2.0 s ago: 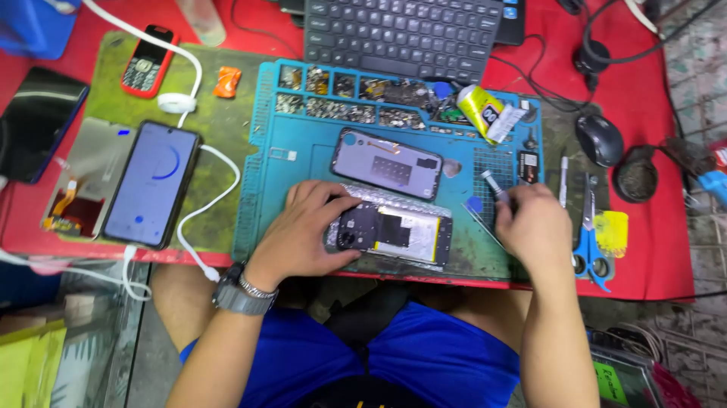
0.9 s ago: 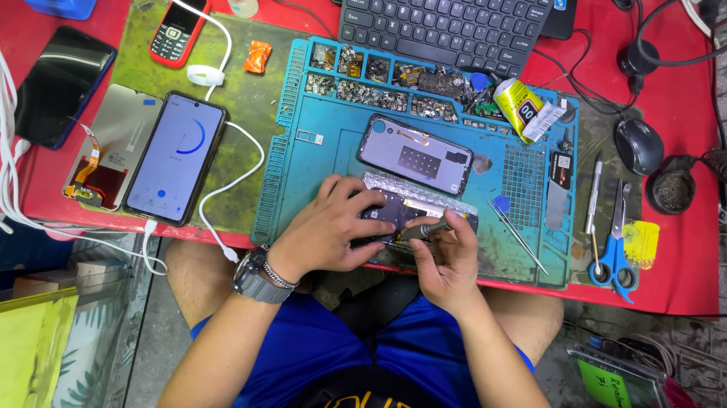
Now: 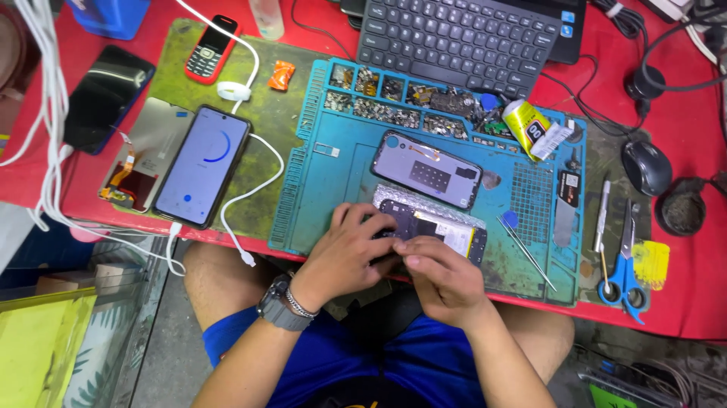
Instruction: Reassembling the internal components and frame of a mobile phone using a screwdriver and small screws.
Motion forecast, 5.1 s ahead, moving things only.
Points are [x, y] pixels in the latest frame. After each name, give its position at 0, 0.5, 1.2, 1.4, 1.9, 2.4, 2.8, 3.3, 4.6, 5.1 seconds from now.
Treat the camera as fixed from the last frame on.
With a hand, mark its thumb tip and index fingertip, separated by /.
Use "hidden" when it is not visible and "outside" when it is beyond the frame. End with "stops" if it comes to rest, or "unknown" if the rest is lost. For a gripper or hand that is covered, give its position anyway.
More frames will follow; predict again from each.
right hand: [407, 265]/[400, 261] [411, 258]/[415, 253] [413, 262]/[425, 249] [418, 255]/[422, 246] [417, 265]/[427, 251] [420, 263]/[433, 240] [427, 257]/[453, 225] [425, 257]/[453, 224] [419, 257]/[414, 254] [427, 253]/[423, 248]

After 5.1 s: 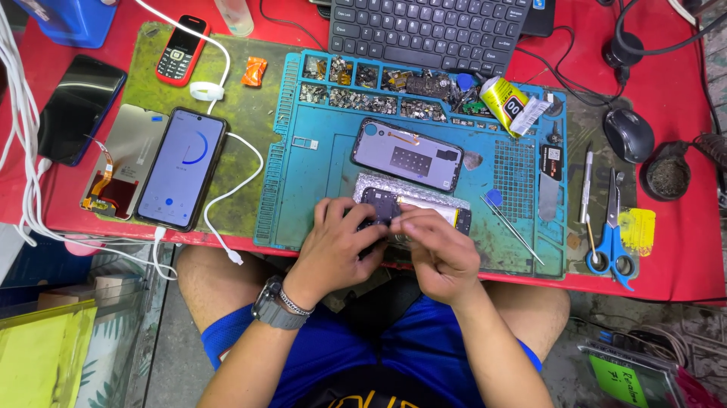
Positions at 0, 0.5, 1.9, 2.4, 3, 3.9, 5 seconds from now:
silver precision screwdriver: [399, 236] [408, 237] [473, 206] [470, 208] [474, 207] [470, 207] [426, 197]
left hand: [381, 245]/[384, 233] [382, 245]/[386, 233] [393, 234]/[382, 228] [391, 236]/[386, 234] [394, 235]/[386, 231] [387, 232]/[380, 230] [325, 183]/[330, 180]
right hand: [405, 235]/[399, 230] [408, 239]/[413, 229] [478, 211]/[514, 182] [478, 211]/[513, 182] [480, 211]/[515, 182] [475, 209]/[508, 179] [429, 204]/[457, 174]

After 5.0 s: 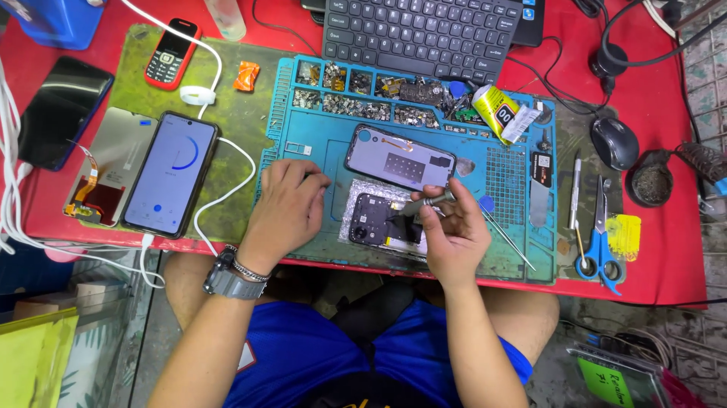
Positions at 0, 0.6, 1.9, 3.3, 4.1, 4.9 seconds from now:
silver precision screwdriver: [421, 204] [413, 210] [396, 221] [417, 200] [420, 192] [417, 191]
left hand: [320, 190]/[326, 187] [367, 245]/[374, 232] [384, 274]/[387, 246] [386, 239]/[385, 221] [323, 197]/[324, 193] [374, 250]/[384, 227]
right hand: [424, 211]/[453, 182] [419, 217]/[437, 188] [384, 233]/[392, 209] [414, 215]/[430, 185] [422, 197]/[445, 172] [403, 195]/[414, 173]

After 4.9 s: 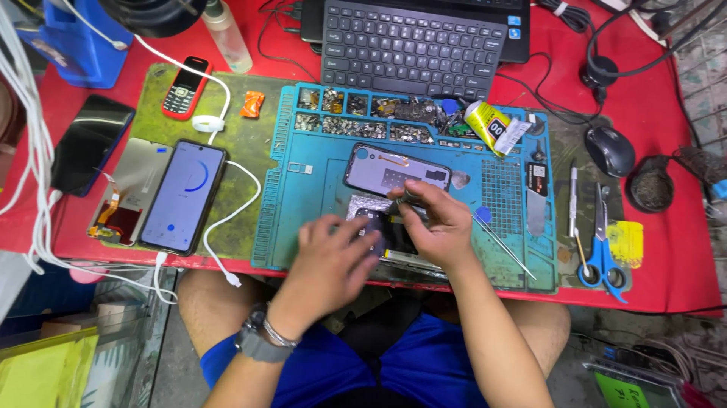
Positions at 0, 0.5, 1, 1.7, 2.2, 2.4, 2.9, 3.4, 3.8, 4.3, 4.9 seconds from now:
silver precision screwdriver: [408, 203] [402, 202] [403, 201] [419, 199] [413, 202] [413, 202] [416, 202] [410, 199] [385, 196] [383, 197] [366, 200]
left hand: [370, 260]/[379, 238] [395, 274]/[394, 237] [394, 273]/[393, 238] [375, 256]/[378, 238] [380, 232]/[381, 215] [383, 229]/[382, 213] [383, 228]/[384, 215] [320, 204]/[322, 200] [320, 208]/[325, 204] [320, 210]/[328, 203] [359, 253]/[357, 229]
right hand: [395, 206]/[404, 186] [394, 203]/[395, 192] [405, 201]/[403, 188] [422, 205]/[448, 174] [415, 207]/[437, 179] [414, 207]/[436, 179] [418, 208]/[442, 179] [411, 207]/[434, 179] [390, 200]/[407, 172] [387, 202]/[399, 175] [360, 195]/[362, 183]

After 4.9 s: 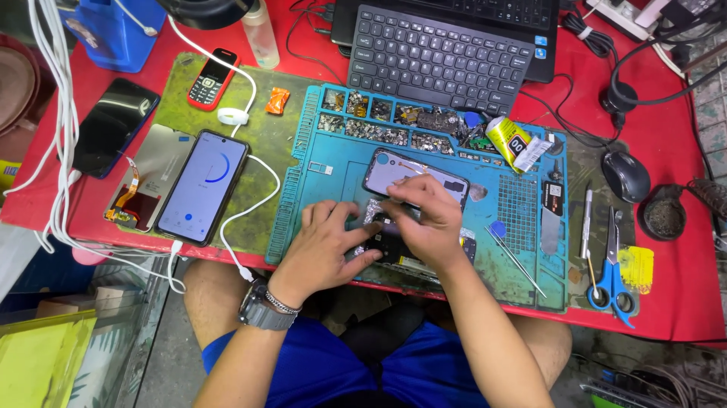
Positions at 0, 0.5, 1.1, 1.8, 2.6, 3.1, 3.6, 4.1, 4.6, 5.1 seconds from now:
silver precision screwdriver: [392, 206] [395, 206] [401, 203] [406, 199] [389, 211] [344, 235] [349, 237] [398, 200] [382, 210] [390, 212]
left hand: [378, 258]/[376, 234] [378, 256]/[376, 232] [378, 239]/[375, 227] [364, 223]/[365, 219] [368, 228]/[358, 207] [360, 236]/[360, 212] [358, 238]/[354, 214] [376, 233]/[359, 212] stops
right hand: [385, 201]/[390, 189] [397, 200]/[403, 183] [403, 207]/[414, 181] [409, 206]/[432, 175] [381, 209]/[383, 200] [365, 227]/[356, 224] [361, 237]/[350, 227] [398, 206]/[413, 167] [388, 215]/[387, 188] [383, 212]/[389, 203]

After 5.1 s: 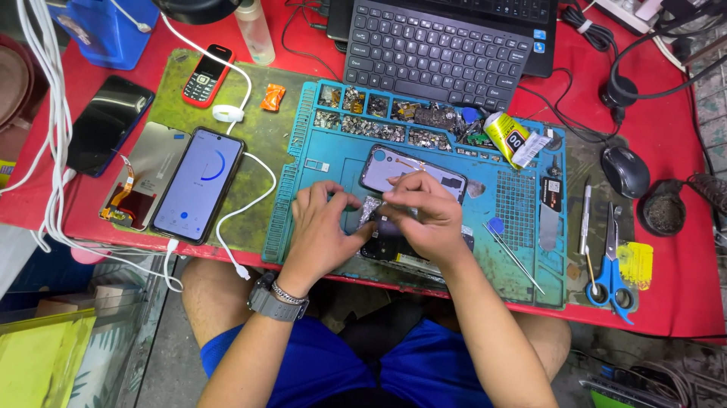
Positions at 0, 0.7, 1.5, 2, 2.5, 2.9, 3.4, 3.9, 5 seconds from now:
silver precision screwdriver: [386, 209] [389, 205] [408, 196] [413, 193] [407, 203] [407, 210] [383, 237] [382, 213] [394, 217]
left hand: [376, 229]/[356, 210] [374, 227]/[370, 215] [369, 222]/[370, 217] [379, 215]/[376, 217] [360, 213]/[358, 213] [335, 209]/[341, 208] [336, 205]/[346, 205] [357, 230]/[372, 230] [361, 234]/[374, 231]
right hand: [379, 208]/[385, 199] [390, 203]/[392, 188] [413, 201]/[430, 171] [411, 197]/[432, 166] [408, 209]/[424, 177] [406, 219]/[419, 188] [368, 237]/[371, 230] [395, 217]/[389, 205] [397, 222]/[399, 205]

